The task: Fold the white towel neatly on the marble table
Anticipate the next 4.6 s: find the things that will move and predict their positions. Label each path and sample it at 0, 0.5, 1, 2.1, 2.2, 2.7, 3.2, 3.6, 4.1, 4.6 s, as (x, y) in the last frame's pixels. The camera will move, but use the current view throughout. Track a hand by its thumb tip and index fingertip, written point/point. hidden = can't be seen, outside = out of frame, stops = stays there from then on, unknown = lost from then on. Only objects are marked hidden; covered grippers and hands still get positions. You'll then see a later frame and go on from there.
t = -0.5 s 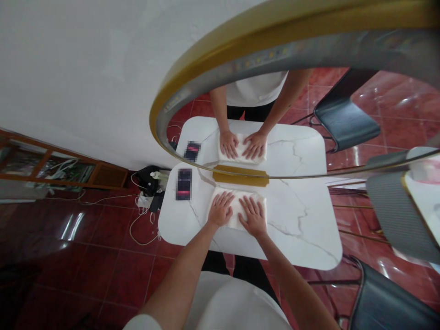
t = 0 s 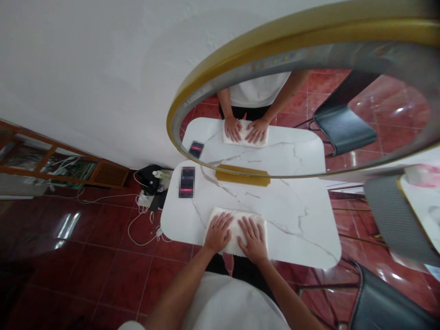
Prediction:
folded white towel: (236, 233) (227, 224) (218, 200) (215, 191) (216, 193) (229, 217) (235, 230) (221, 227) (192, 225) (189, 223)
left hand: (229, 230)/(234, 217) (220, 216)/(223, 204) (212, 193)/(213, 181) (210, 183)/(210, 171) (210, 186)/(209, 174) (222, 211)/(222, 197) (227, 228)/(229, 214) (212, 225)/(214, 211) (184, 224)/(187, 210) (181, 222)/(183, 208)
right hand: (241, 236)/(241, 221) (230, 227)/(230, 213) (216, 215)/(224, 200) (212, 207)/(220, 191) (213, 210)/(221, 193) (232, 236)/(235, 217) (241, 246)/(243, 223) (221, 235)/(224, 214) (192, 238)/(192, 216) (189, 236)/(187, 217)

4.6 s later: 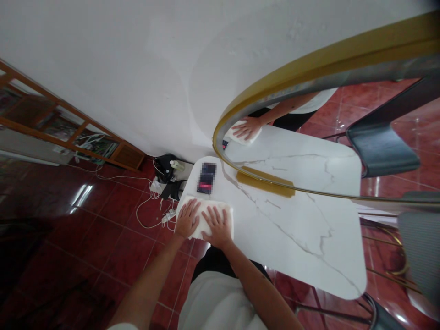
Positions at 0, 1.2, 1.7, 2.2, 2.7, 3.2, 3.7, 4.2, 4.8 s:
folded white towel: (205, 219) (236, 220) (238, 206) (240, 198) (243, 204) (258, 233) (264, 242) (270, 224) (272, 211)
left hand: (197, 216)/(201, 204) (229, 216)/(234, 203) unknown
right hand: (203, 232)/(204, 213) (234, 232)/(235, 215) (235, 217)/(237, 200) unknown

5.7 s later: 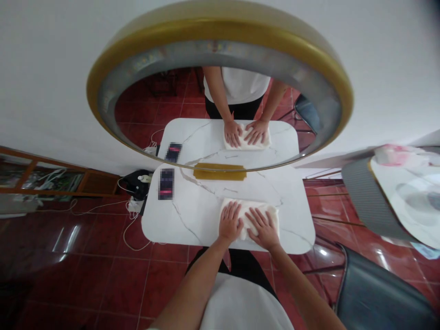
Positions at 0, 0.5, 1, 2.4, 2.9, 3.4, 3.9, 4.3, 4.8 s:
folded white towel: (249, 220) (274, 237) (284, 227) (277, 186) (270, 203) (243, 210) (220, 199) (219, 201) (217, 227)
left hand: (239, 219)/(241, 205) (264, 235)/(266, 219) (274, 226)/(277, 211) (269, 183)/(271, 171) (261, 202)/(264, 189) (235, 210)/(238, 197) (213, 199)/(215, 187) (212, 201)/(214, 189) (210, 224)/(211, 211)
right hand: (248, 229)/(247, 213) (275, 245)/(271, 229) (284, 234)/(281, 219) (272, 193)/(277, 176) (265, 212)/(268, 195) (239, 219)/(242, 202) (218, 209)/(220, 192) (217, 210)/(218, 194) (218, 234)/(216, 217)

